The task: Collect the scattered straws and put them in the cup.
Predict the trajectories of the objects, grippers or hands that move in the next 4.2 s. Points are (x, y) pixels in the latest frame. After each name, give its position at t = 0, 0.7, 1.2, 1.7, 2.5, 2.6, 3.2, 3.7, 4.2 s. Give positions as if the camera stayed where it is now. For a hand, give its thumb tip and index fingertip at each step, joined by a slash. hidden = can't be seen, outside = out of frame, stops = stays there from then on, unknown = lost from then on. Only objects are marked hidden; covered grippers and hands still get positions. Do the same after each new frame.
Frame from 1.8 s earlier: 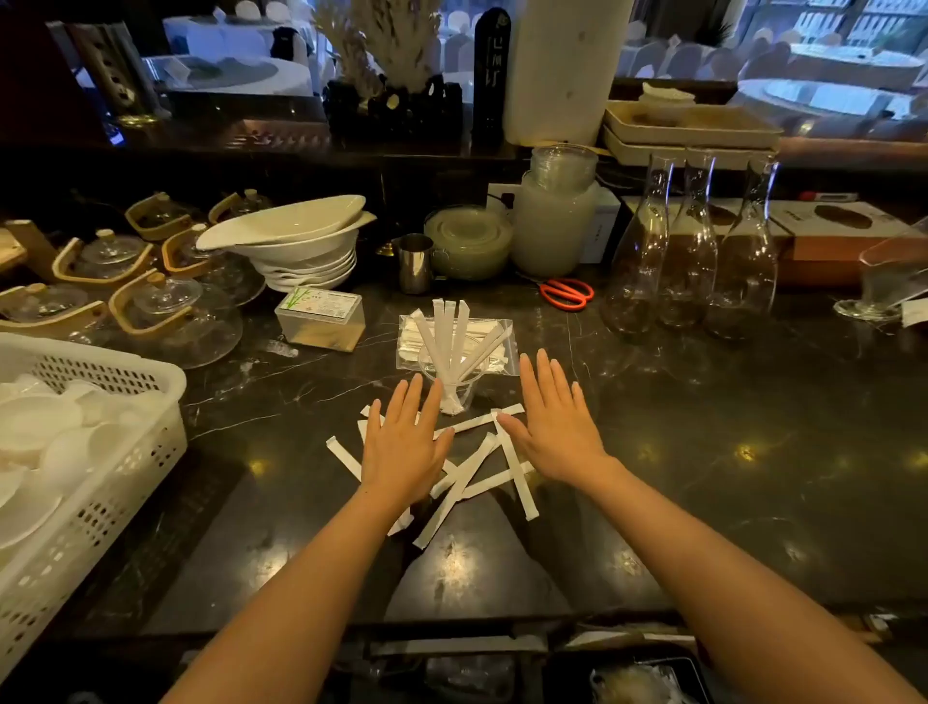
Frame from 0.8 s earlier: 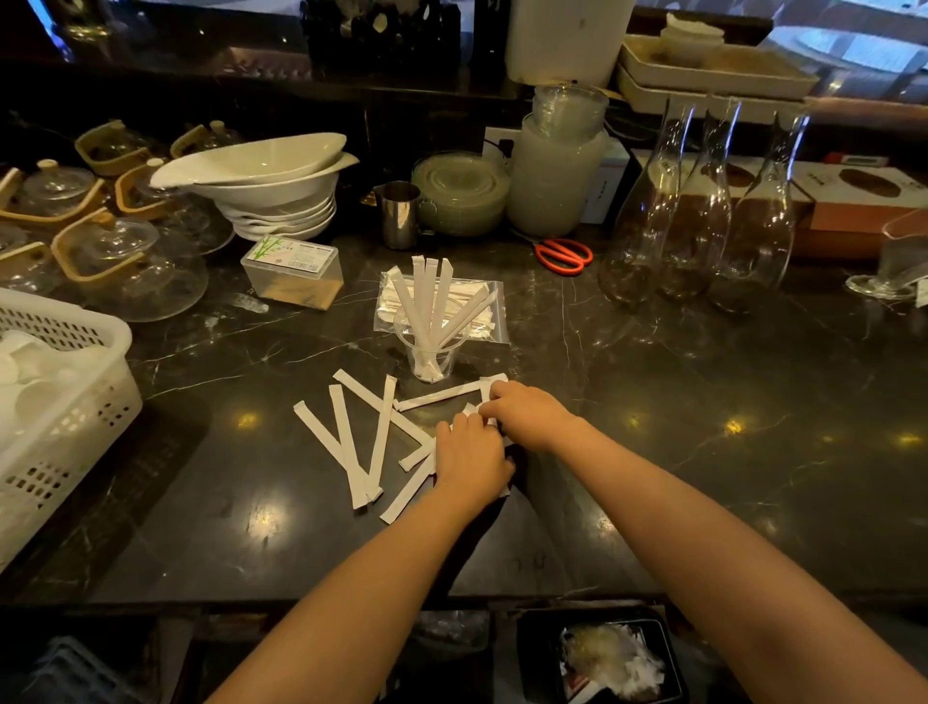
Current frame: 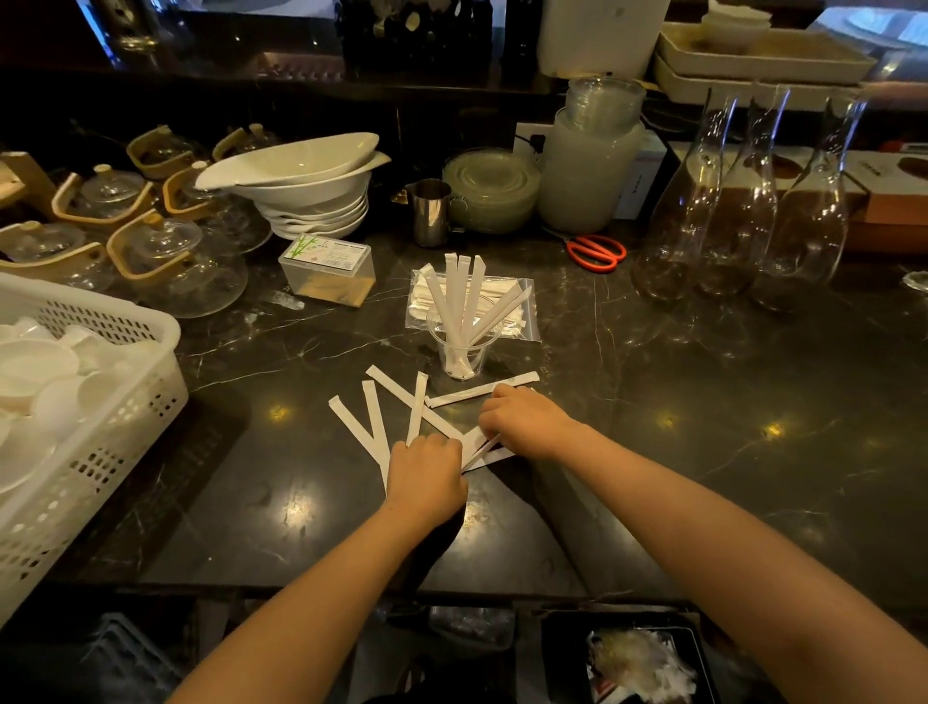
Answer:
bunch of paper-wrapped straws: (467, 441) (506, 423) (503, 418) (519, 432) (402, 365) (365, 371) (276, 442) (235, 465) (238, 457)
left hand: (456, 460)/(449, 452) (499, 430)/(500, 414) (515, 448)/(492, 393) (512, 443)/(506, 429) (439, 380)/(425, 343) (443, 383)/(444, 371) (335, 391)/(345, 416) (313, 415)/(319, 438) (321, 416)/(321, 434)
right hand: (496, 426)/(488, 431) (543, 423)/(525, 408) (529, 444)/(491, 380) (539, 439)/(527, 429) (423, 412)/(426, 422) (396, 430)/(392, 431) (384, 425)/(415, 388) (350, 453)/(399, 398) (389, 438)/(392, 419)

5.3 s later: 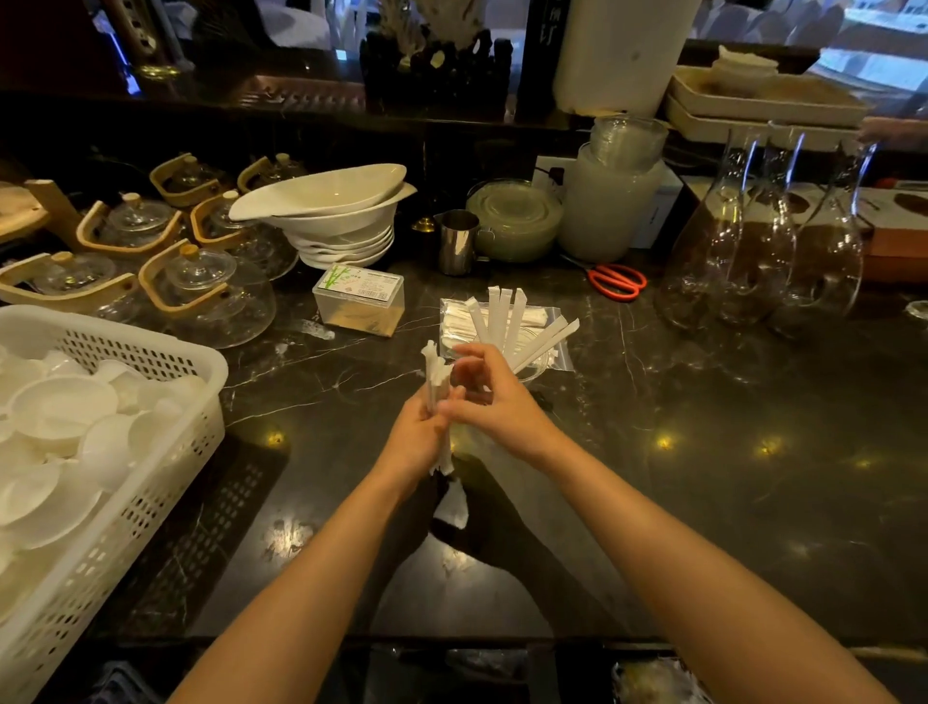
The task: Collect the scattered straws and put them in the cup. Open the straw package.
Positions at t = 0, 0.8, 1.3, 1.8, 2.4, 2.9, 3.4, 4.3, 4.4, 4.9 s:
bunch of paper-wrapped straws: (439, 406) (466, 403) (491, 333) (520, 312) (514, 336) (505, 341) (506, 332) stops
left hand: (460, 384)/(473, 373) (482, 412)/(496, 410) (513, 331)/(524, 326) (522, 302)/(529, 295) (505, 301)/(508, 298) (491, 313)/(485, 279) (497, 281)/(484, 262) (472, 316)/(468, 275) (462, 322)/(462, 285) (453, 318)/(451, 319)
right hand: (433, 402)/(442, 348) (435, 386)/(449, 342) (468, 294)/(461, 296) (512, 265)/(494, 268) (514, 289)/(504, 272) (527, 319)/(498, 287) (511, 293)/(508, 252) (519, 310)/(536, 277) (519, 330)/(535, 290) (523, 349)/(535, 307)

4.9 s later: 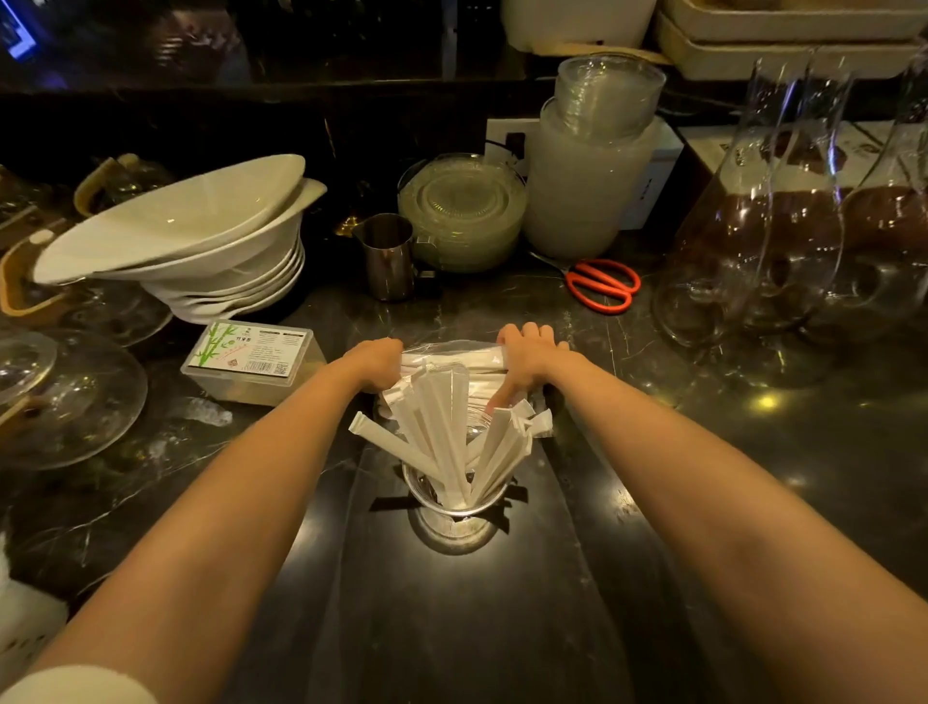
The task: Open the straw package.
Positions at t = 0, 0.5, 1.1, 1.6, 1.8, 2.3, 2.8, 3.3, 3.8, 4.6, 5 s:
clear plastic straw package: (454, 380) (444, 341) (422, 300) (484, 614) (499, 635) outside outside outside outside outside outside
left hand: (393, 365)/(394, 360) (405, 336)/(395, 310) (309, 317)/(279, 250) (425, 663)/(413, 607) (455, 668)/(432, 615) (444, 653)/outside (472, 662)/outside (453, 656)/outside (452, 660)/outside (454, 633)/outside (456, 575)/(486, 671)
right hand: (486, 406)/(500, 338) (488, 367)/(501, 324) (507, 281)/(549, 133) (464, 621)/(460, 582) (468, 647)/(486, 638) (442, 656)/(437, 692) outside outside outside (407, 647)/outside (416, 614)/(410, 666)

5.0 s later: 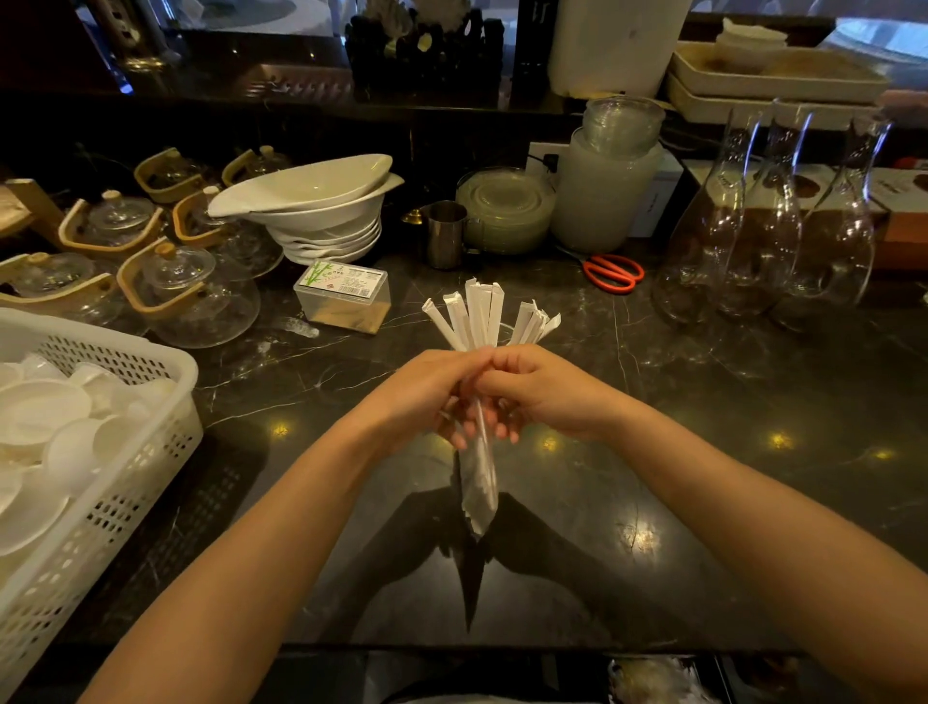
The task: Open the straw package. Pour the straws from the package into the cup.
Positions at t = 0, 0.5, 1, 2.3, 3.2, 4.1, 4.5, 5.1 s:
clear plastic straw package: (478, 459) (502, 449) (506, 429) (480, 268) (490, 196) (494, 238) stops
left hand: (495, 347)/(507, 403) (505, 358)/(513, 392) (457, 394)/(457, 388) (375, 338)/(470, 409) (502, 211)/(494, 183) (484, 202)/(497, 180) (495, 245)/(502, 184) (494, 260)/(506, 190)
right hand: (466, 380)/(462, 399) (492, 357)/(505, 381) (557, 394)/(574, 388) (491, 162)/(469, 185) (499, 200)/(492, 174) (490, 236)/(496, 195) (483, 258)/(494, 198) (487, 257)/(492, 199)

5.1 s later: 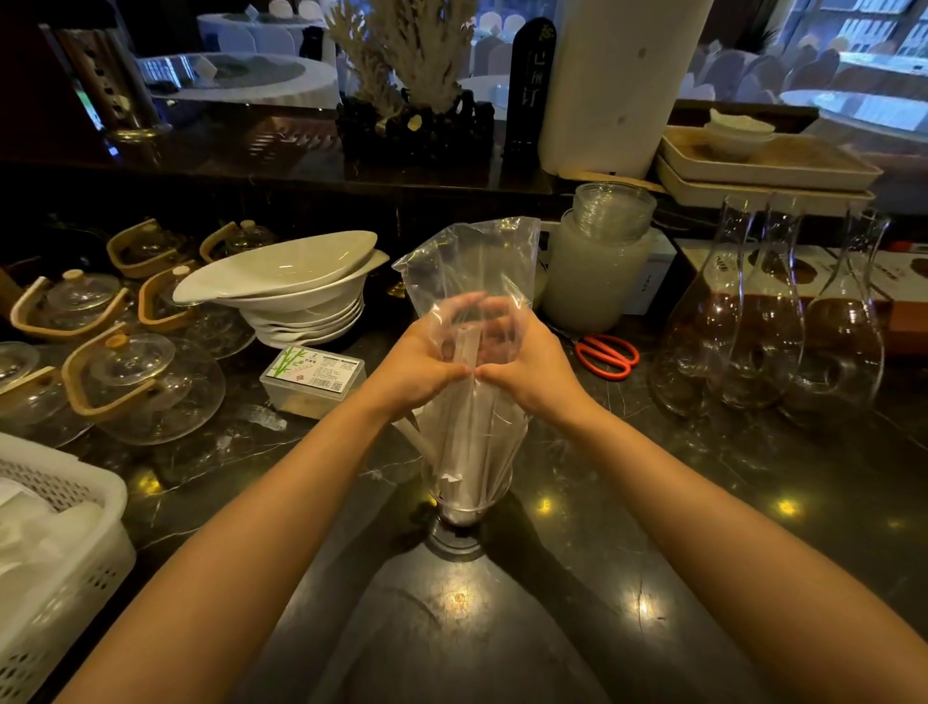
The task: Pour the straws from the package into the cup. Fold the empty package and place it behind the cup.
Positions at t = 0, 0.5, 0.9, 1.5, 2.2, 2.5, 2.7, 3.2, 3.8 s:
clear plastic straw package: (470, 345) (475, 311) (467, 219) (483, 239) (510, 292) (491, 278) (474, 278) (465, 381) (472, 393)
left hand: (473, 374)/(488, 298) (457, 314)/(476, 277) (416, 188)/(458, 178) (383, 213)/(422, 211) (398, 289)/(385, 242) (403, 310)/(412, 247) (407, 317)/(403, 250) (402, 426)/(399, 362) (447, 394)/(439, 359)
right hand: (466, 371)/(472, 307) (468, 335)/(480, 290) (521, 255)/(528, 241) (590, 264)/(596, 275) (592, 231)/(629, 217) (573, 221)/(586, 209) (536, 287)/(534, 250) (527, 402)/(519, 354) (490, 405)/(498, 369)

